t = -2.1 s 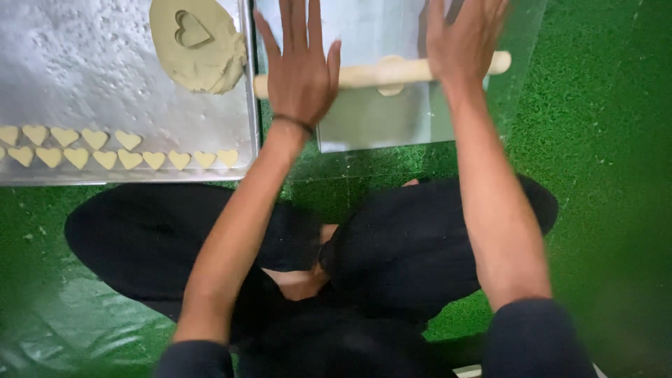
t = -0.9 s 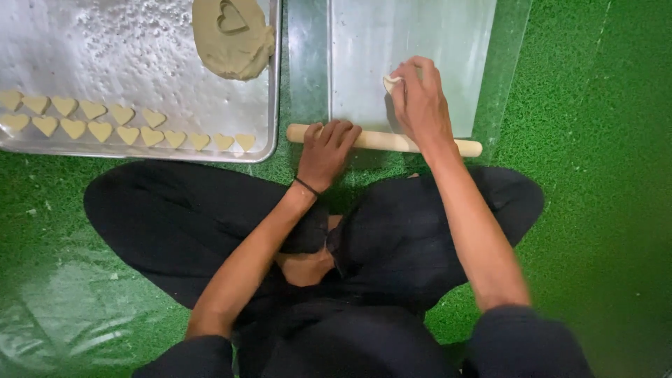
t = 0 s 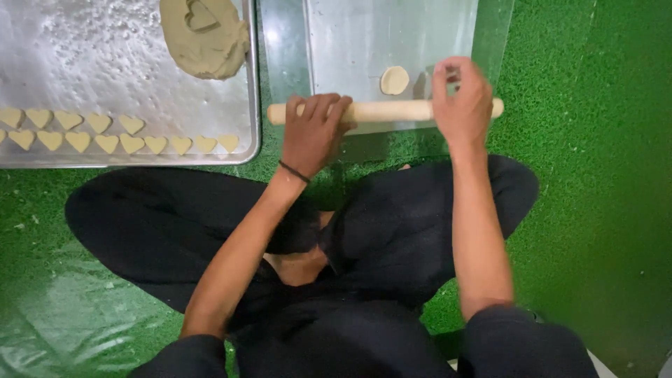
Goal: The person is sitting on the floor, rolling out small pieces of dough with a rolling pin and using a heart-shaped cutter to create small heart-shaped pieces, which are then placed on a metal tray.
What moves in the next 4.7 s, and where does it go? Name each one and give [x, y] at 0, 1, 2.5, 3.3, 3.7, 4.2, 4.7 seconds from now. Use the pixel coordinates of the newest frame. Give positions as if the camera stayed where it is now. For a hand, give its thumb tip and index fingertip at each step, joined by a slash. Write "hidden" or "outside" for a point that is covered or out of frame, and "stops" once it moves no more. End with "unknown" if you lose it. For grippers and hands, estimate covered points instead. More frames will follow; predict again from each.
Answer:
wooden rolling pin: [385, 110] [375, 87] [374, 134] stops
left hand: [353, 121]/[346, 95] [363, 89]/[354, 49] [350, 139]/[350, 119] stops
right hand: [439, 71]/[442, 69] [427, 57]/[432, 37] [398, 82]/[410, 68] [406, 86]/[404, 78] [382, 106]/[385, 83] [360, 107]/[394, 64] [372, 79]/[376, 53]

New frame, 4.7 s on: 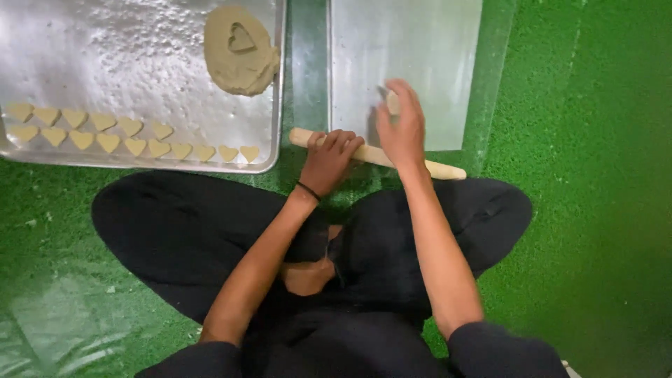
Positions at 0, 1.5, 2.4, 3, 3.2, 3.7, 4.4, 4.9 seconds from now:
heart-shaped metal cutter: [240, 39] [402, 103] hidden hidden hidden hidden hidden [405, 102]
left hand: [358, 157]/[362, 138] [364, 159]/[364, 139] [354, 150]/[359, 127] [352, 135]/[363, 115] [353, 137]/[365, 117] [351, 139]/[367, 116] [361, 145]/[370, 116] [359, 137]/[374, 126]
right hand: [381, 106]/[387, 84] [396, 109]/[407, 92] [394, 54]/[407, 13] [395, 53]/[410, 13] [398, 55]/[410, 17] [398, 57]/[405, 25] [397, 55]/[402, 24] [404, 114]/[409, 94]

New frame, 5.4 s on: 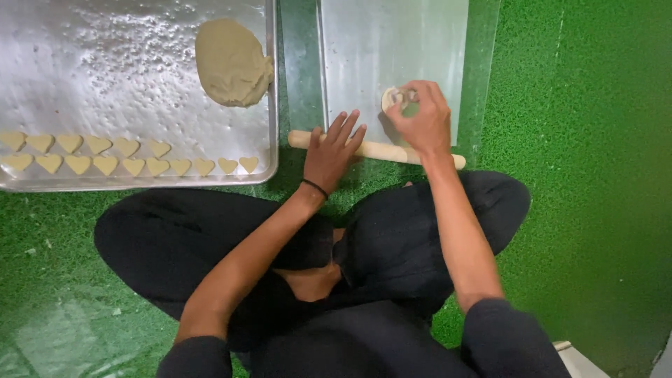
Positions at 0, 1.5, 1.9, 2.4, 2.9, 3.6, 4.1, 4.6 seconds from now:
heart-shaped metal cutter: [400, 99] [419, 82] stops
small dough piece (disc/heart): [393, 101] [393, 101] [393, 101] [393, 101] [393, 101] [359, 108] [194, 134] [185, 130]
ring-shaped dough scrap: hidden [390, 101] [352, 131] hidden hidden hidden hidden hidden
left hand: [358, 145]/[365, 126] [357, 158]/[365, 125] [351, 140]/[358, 128] [348, 145]/[353, 128] [358, 155]/[363, 124] [351, 142]/[355, 116] [364, 148]/[363, 116] [353, 130]/[355, 113]
right hand: [397, 106]/[405, 88] [399, 110]/[400, 108] [355, 134]/[350, 128] [262, 98]/[257, 65] [395, 111]/[412, 89] [360, 115]/[362, 104] [186, 139]/[183, 129] [171, 138]/[166, 130]

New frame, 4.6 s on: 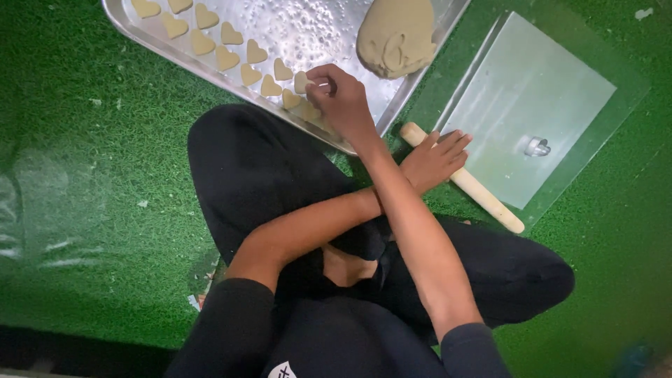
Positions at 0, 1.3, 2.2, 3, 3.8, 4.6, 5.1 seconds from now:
wooden rolling pin: [462, 177] [447, 179] [468, 165] [508, 168] [515, 165] [665, 243] [616, 205]
left hand: [451, 163]/[463, 150] [362, 300]/[369, 275] [354, 321]/[374, 312] [352, 324]/[354, 319] [348, 327]/[365, 317] [420, 289]/[415, 290] [424, 206]/[428, 198]
right hand: [310, 90]/[309, 79] [435, 188]/[447, 175] [456, 178]/[473, 170] [484, 189]/[508, 179] [496, 172]/[534, 162] [630, 249]/outside [583, 218]/[607, 206]

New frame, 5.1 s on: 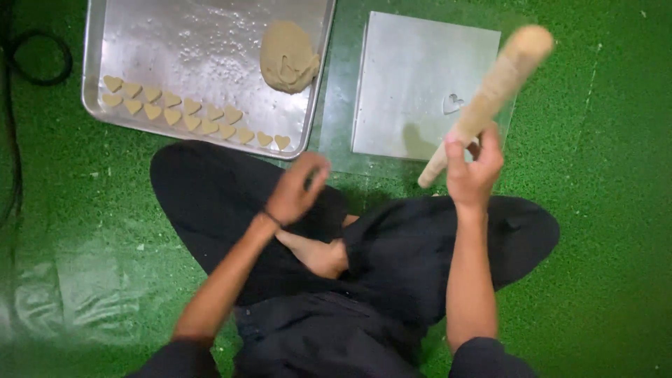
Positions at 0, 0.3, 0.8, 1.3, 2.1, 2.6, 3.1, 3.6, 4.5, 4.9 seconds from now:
wooden rolling pin: [475, 117] [392, 101] [348, 93] [348, 97] [372, 84] [364, 86] stops
ring-shaped dough scrap: hidden hidden hidden hidden hidden hidden hidden hidden [307, 100] [424, 99]
left hand: [325, 173]/[327, 166] [299, 95]/[291, 64] [290, 89]/[288, 66] [293, 90]/[287, 65] [296, 95]/[282, 83] [290, 95]/[280, 81] [291, 99]/[275, 77] [286, 96]/[277, 76] stops
right hand: [450, 136]/[464, 119] [383, 102]/[388, 86] [326, 87]/[331, 73] [320, 102]/[336, 72] [354, 102]/[365, 95] [346, 111]/[363, 103] [292, 95]/[282, 68] [304, 100]/[306, 90] [306, 101]/[303, 93] [413, 105]/[411, 94]

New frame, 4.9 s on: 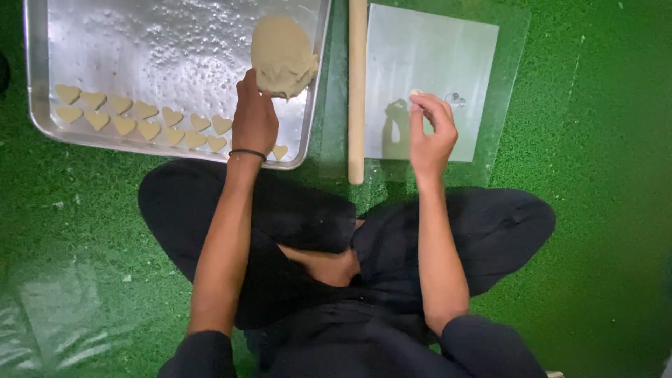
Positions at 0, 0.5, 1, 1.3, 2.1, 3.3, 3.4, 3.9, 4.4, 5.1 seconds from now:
ring-shaped dough scrap: [416, 96] [383, 107] [383, 107] [383, 107] [383, 107] [380, 113] [376, 113] [379, 115] [401, 147] [485, 186]
left hand: [266, 97]/[257, 70] [267, 96]/[254, 69] [266, 99]/[249, 70] [271, 99]/[249, 71] [269, 100]/[250, 73] [263, 95]/[248, 70] [262, 97]/[248, 71] [275, 109]/[250, 80] [363, 207]/[356, 201] [347, 251]/[329, 240]
right hand: [414, 109]/[412, 99] [345, 115]/[344, 102] [283, 100]/[278, 78] [278, 100]/[275, 87] [281, 115]/[280, 105] [393, 123]/[389, 113] [386, 121]/[384, 111] [383, 128]/[396, 107] [409, 170]/[432, 147] [534, 178]/[517, 210]

